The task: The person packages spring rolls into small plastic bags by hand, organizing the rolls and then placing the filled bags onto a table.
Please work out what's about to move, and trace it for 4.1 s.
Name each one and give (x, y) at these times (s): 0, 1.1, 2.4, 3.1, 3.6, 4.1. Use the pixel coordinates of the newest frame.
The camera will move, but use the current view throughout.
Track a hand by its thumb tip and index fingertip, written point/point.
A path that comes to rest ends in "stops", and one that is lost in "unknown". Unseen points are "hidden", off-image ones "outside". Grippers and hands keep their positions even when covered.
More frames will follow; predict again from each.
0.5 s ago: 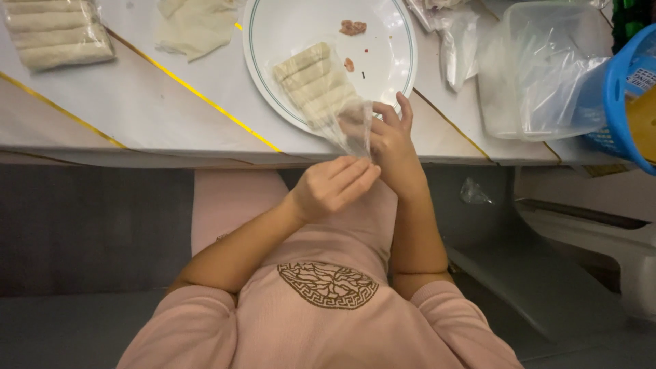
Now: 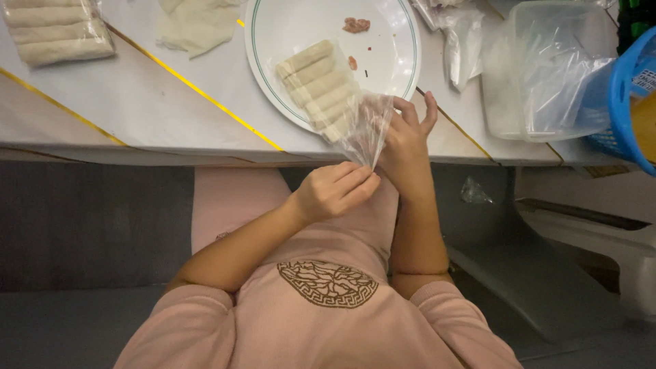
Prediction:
clear plastic bag of spring rolls: (321, 90) (325, 92) (322, 92) (323, 92) (348, 91) (326, 68)
left hand: (379, 182)/(381, 178) (318, 144)/(313, 96) (348, 148)/(354, 142) (344, 135)/(357, 119) (330, 82)/(349, 69) (280, 23)/(296, 20)
right hand: (351, 129)/(362, 117) (365, 130)/(369, 131) (383, 137)/(362, 116) (383, 135)/(375, 128) (343, 97)/(338, 60) (345, 63)/(343, 58)

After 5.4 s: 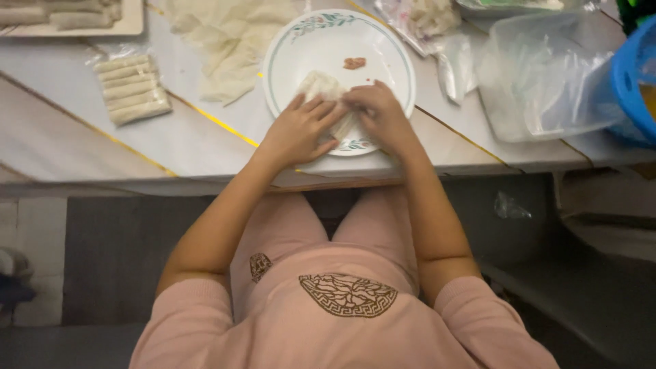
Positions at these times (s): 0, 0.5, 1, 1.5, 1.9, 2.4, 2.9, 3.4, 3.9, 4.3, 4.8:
clear plastic bag of spring rolls: (327, 105) (320, 104) (323, 104) (318, 105) (325, 116) (328, 123) (328, 122) (324, 131) (299, 117) (228, 125) (44, 90)
left hand: (338, 143)/(344, 111) (337, 143)/(351, 116) (340, 127)/(348, 116) (343, 146)/(356, 112) (341, 156)/(344, 123) (343, 152)/(346, 138) (358, 152)/(339, 118) (320, 153)/(345, 127) (281, 95)/(289, 89) (219, 119)/(218, 111) (34, 89)/(25, 85)
right hand: (360, 109)/(341, 92) (350, 91)/(342, 86) (363, 110)/(348, 88) (345, 130)/(340, 104) (341, 147)/(343, 121) (349, 169)/(362, 111) (343, 157)/(348, 118) (345, 157)/(352, 118) (307, 127)/(309, 95) (239, 120)/(244, 106) (280, 139)/(280, 108)

